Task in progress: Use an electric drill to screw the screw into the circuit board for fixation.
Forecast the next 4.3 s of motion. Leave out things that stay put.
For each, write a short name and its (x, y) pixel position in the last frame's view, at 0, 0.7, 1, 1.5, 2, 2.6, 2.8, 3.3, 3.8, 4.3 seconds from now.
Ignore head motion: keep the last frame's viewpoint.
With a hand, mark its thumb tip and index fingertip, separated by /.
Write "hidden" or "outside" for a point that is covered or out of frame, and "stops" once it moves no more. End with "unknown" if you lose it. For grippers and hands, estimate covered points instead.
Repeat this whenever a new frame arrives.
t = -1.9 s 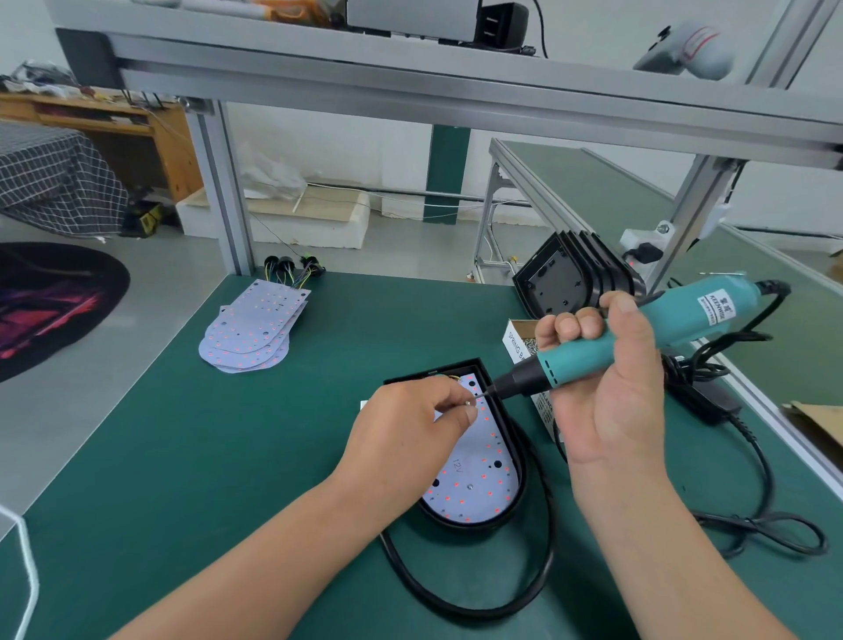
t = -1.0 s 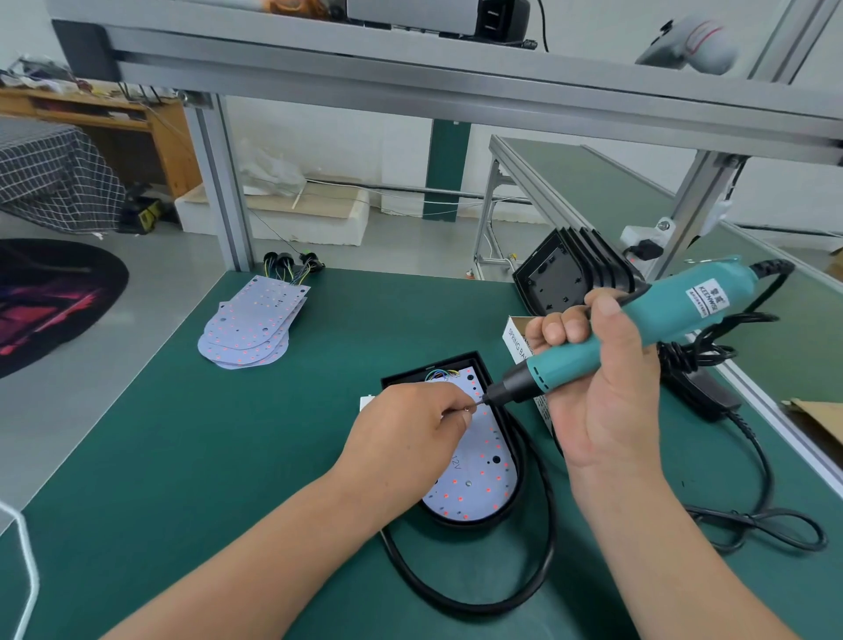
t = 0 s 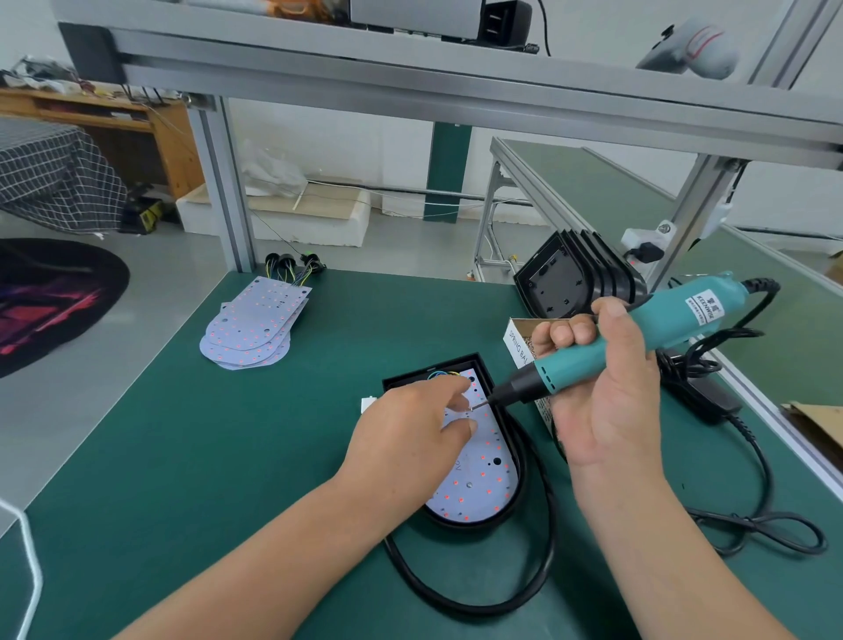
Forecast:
teal electric screwdriver: (624, 338) (606, 320) (601, 320) (568, 301) (546, 295) (549, 297) (554, 295) (545, 304) (545, 311) (691, 354)
small silver screw: (472, 409) (482, 393) (483, 394) (479, 393) (475, 392) (476, 394) (477, 393) hidden hidden hidden
left hand: (466, 412)/(470, 384) (459, 445)/(462, 459) (459, 441)/(464, 460) (458, 444)/(466, 462) (446, 451)/(466, 465) (454, 449)/(469, 461) (455, 450)/(468, 464) (456, 447)/(471, 462) (446, 450)/(462, 461) (445, 436)/(460, 449)
right hand: (596, 303)/(594, 314) (563, 294)/(575, 304) (557, 297)/(567, 306) (515, 293)/(524, 298) (491, 298)/(496, 301) (495, 297)/(500, 299) (501, 295)/(508, 294) (495, 305)/(502, 309) (488, 320)/(494, 309) (661, 317)/(668, 311)

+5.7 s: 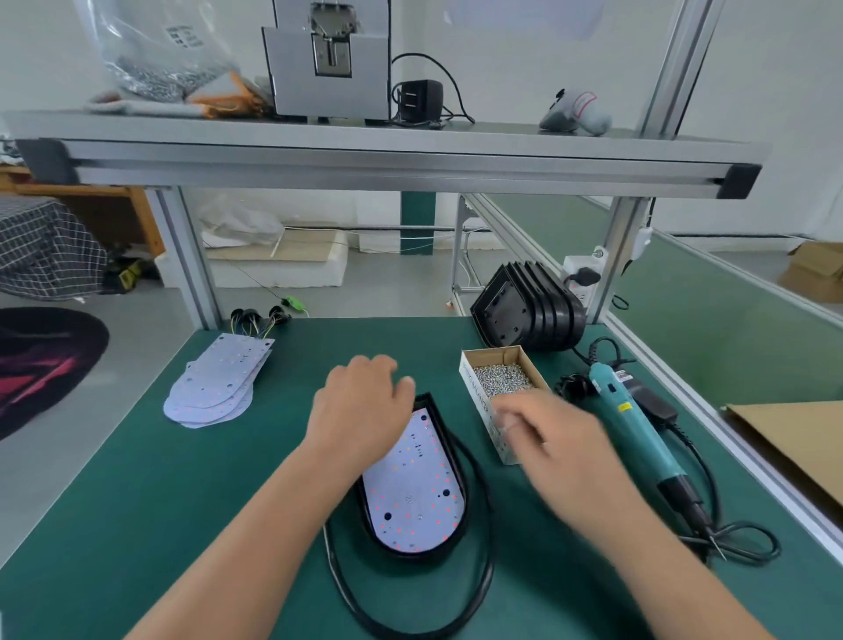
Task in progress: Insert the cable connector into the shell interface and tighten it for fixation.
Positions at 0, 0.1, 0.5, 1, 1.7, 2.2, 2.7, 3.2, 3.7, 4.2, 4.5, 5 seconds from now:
black shell with fitted circuit board and cable: (410, 475) (409, 477) (367, 466) (389, 480) (447, 487) (448, 532) (453, 528) (457, 520) (454, 498) (461, 490) (450, 468) (423, 459)
left hand: (402, 377)/(388, 391) (403, 397)/(391, 417) (362, 372)/(379, 396) (369, 383)/(366, 403) (407, 412)/(428, 374) (416, 408)/(425, 441) (425, 440)/(441, 448) (423, 435)/(441, 437) (424, 444)/(423, 378) (423, 450)/(418, 402) (423, 409)/(437, 398) (398, 378)/(409, 362)
right hand: (509, 418)/(490, 407) (463, 442)/(441, 429) (439, 418)/(446, 425) (445, 379)/(439, 382) (441, 359)/(441, 355) (430, 403)/(434, 410) (455, 406)/(456, 408) (465, 398)/(462, 399) (475, 376)/(473, 385) (448, 416)/(431, 389) (462, 396)/(454, 372) (448, 400)/(434, 377)

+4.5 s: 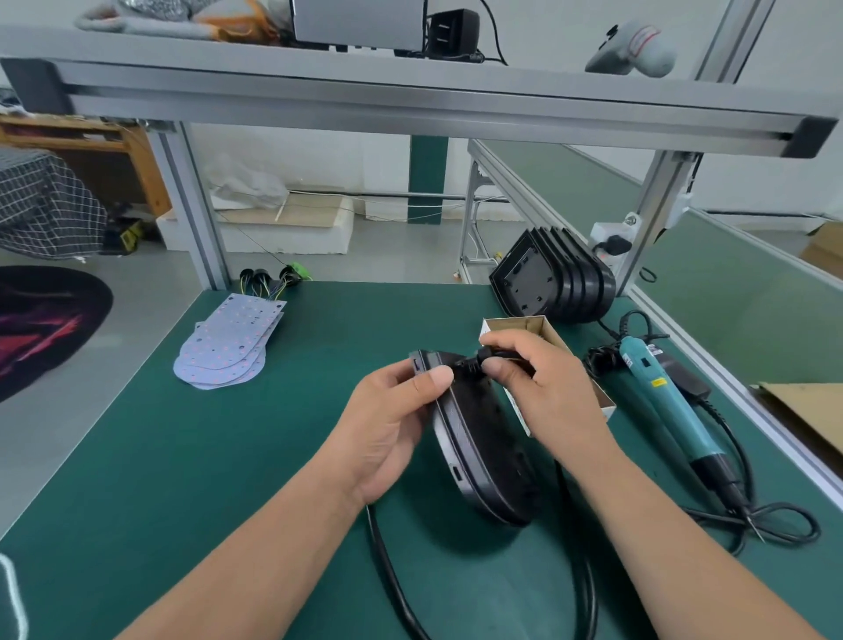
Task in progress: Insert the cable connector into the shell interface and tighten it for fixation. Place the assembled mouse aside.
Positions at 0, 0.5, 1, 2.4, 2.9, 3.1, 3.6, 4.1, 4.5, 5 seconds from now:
black shell with fitted circuit board and cable: (477, 438) (449, 428) (450, 428) (429, 407) (420, 398) (422, 409) (469, 444) (519, 387) (808, 308) outside
left hand: (453, 376)/(464, 366) (427, 342)/(434, 327) (435, 349)/(441, 323) (387, 328)/(412, 324) (363, 321)/(397, 316) (371, 324)/(443, 350) (450, 358)/(495, 389) (431, 348)/(469, 346) (465, 381)/(482, 382) (460, 386)/(488, 397)
right hand: (489, 364)/(482, 339) (474, 368)/(463, 343) (480, 360)/(466, 341) (489, 380)/(493, 334) (462, 586)/(488, 579) (482, 488)/(498, 502) (504, 454)/(483, 424) (543, 444)/(542, 430) outside outside

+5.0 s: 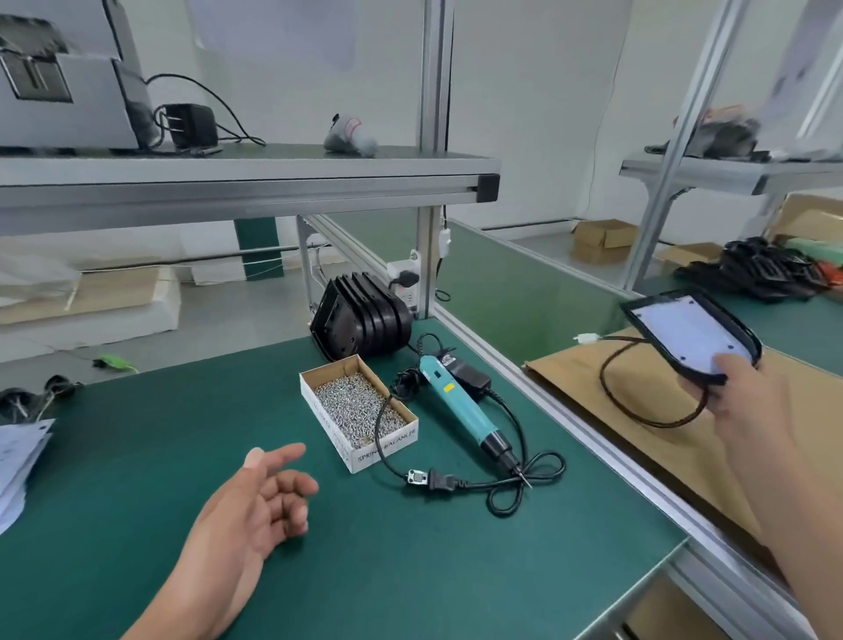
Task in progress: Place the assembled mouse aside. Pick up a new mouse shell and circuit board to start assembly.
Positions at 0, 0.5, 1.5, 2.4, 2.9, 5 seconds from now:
empty black plastic shell: (337, 322) (337, 322) (333, 322) (322, 307) (295, 505) (310, 530)
white circuit board with coloured wires and cable: (13, 462) (13, 462) (13, 462) (13, 462) (13, 462) (88, 479)
left hand: (260, 454)/(302, 451) (263, 452)/(308, 458) (303, 483)/(322, 483) (298, 475)/(315, 482) (185, 458)/(192, 438) (125, 460)/(119, 439)

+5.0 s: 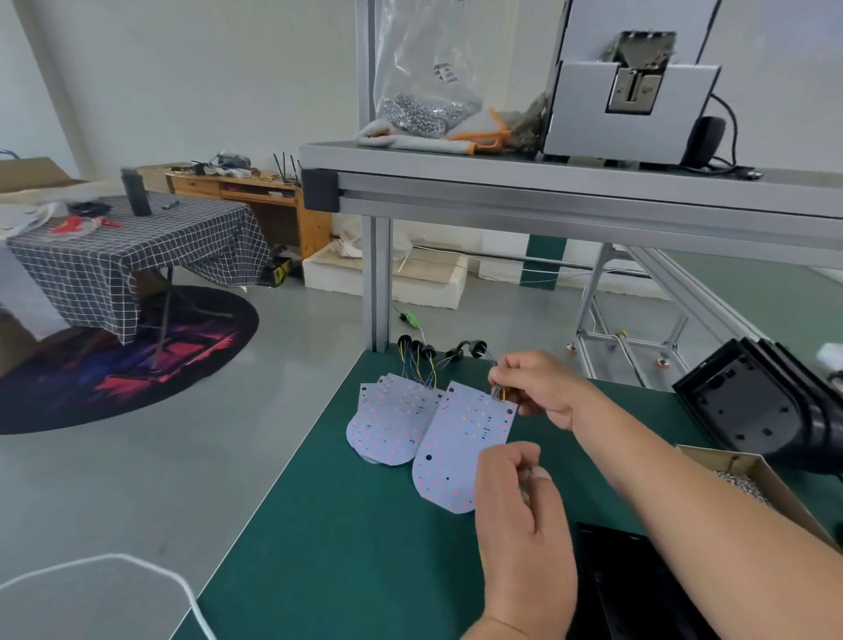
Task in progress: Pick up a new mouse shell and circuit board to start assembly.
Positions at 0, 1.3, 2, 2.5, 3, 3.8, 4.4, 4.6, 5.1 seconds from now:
empty black plastic shell: (639, 594) (639, 594) (639, 594) (639, 594) (639, 594) (639, 594) (639, 594) outside outside
white circuit board with coloured wires and cable: (462, 446) (594, 509) (684, 571) (670, 590) (653, 538) (643, 508) (670, 534) (675, 531) (697, 537)
left hand: (522, 462)/(534, 444) (569, 451)/(555, 491) (626, 472)/(650, 519) (658, 511)/(618, 537) (639, 482)/(604, 506) (577, 468)/(580, 476) (601, 485)/(606, 499) (602, 479)/(602, 486) (615, 482)/(614, 487)
right hand: (490, 377)/(492, 382) (660, 406)/(646, 377) (670, 531)/(630, 547) (635, 474)/(629, 477) (611, 424)/(598, 418) (739, 443)/(732, 474) (699, 537)/(700, 537) (687, 547)/(699, 545) (697, 544)/(692, 537)

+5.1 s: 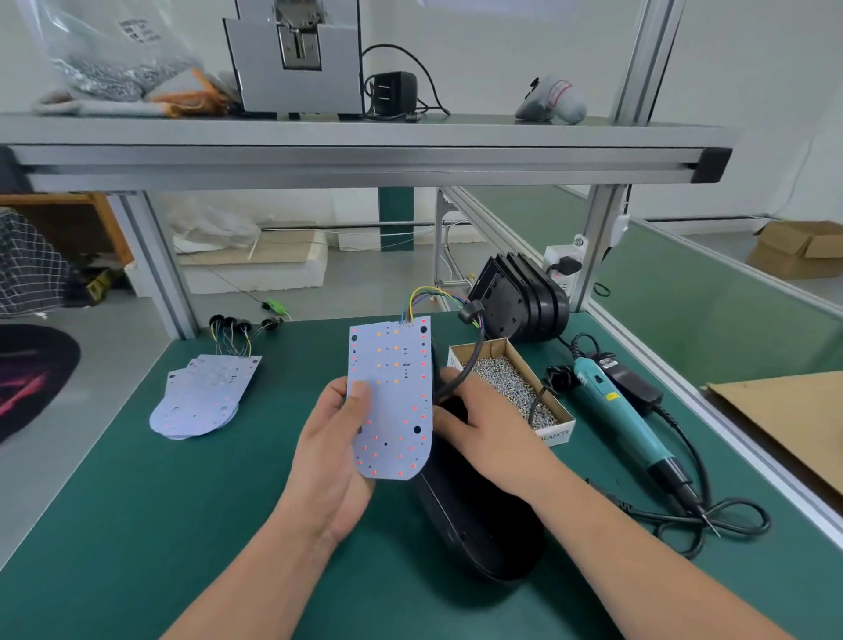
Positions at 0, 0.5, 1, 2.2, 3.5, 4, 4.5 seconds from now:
empty black plastic shell: (477, 501) (443, 482) (443, 488) (457, 456) (458, 512) (468, 460) (468, 484)
white circuit board with coloured wires and cable: (390, 399) (393, 406) (388, 411) (396, 412) (378, 406) (380, 419) (391, 450)
left hand: (362, 384)/(375, 389) (377, 395)/(409, 403) (380, 389)/(417, 394) (367, 389)/(389, 393) (366, 389)/(404, 389) (358, 394)/(383, 401) (395, 418)/(403, 440)
right hand: (422, 408)/(422, 405) (434, 391)/(437, 390) (425, 388)/(431, 376) (486, 344)/(473, 362) (427, 429)/(420, 381) (467, 366)/(465, 364) (452, 374)/(450, 372)

